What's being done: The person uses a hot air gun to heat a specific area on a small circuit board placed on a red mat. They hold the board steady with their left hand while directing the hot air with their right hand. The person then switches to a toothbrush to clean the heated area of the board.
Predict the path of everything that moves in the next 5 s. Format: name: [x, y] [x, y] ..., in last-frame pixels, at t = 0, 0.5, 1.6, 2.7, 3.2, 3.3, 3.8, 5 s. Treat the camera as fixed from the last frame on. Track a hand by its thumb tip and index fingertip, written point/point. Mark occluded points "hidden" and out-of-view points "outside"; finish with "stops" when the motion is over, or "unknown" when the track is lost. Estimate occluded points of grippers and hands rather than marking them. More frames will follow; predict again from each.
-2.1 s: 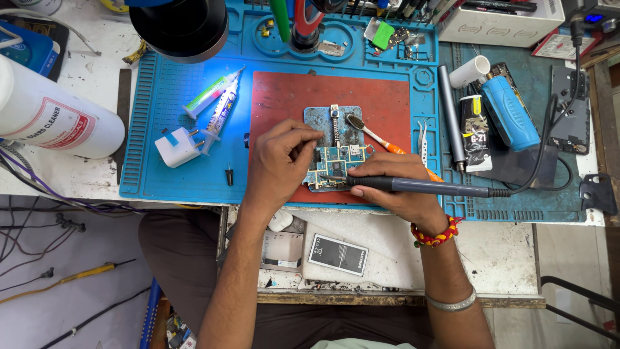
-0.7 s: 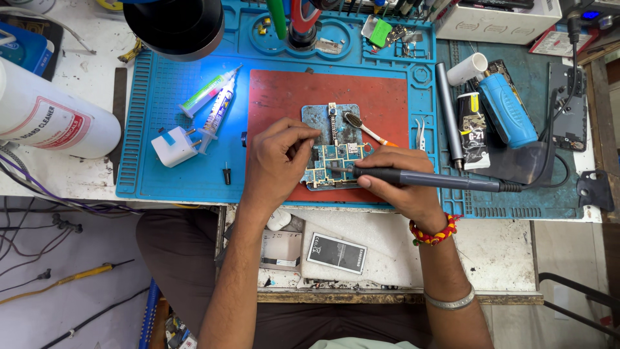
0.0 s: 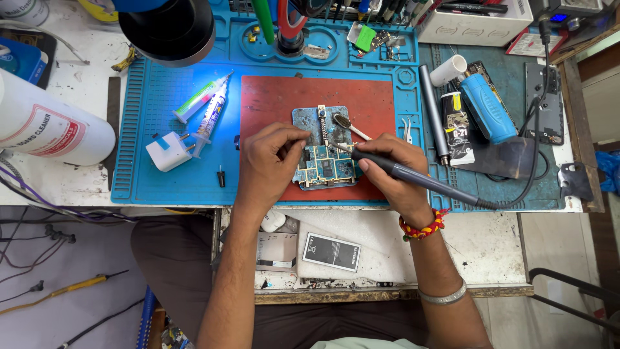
grey corded soldering iron: [407, 174] [419, 172] [419, 183] stops
right hand: [362, 162]/[361, 149] [374, 162]/[370, 150] [359, 173]/[364, 164] stops

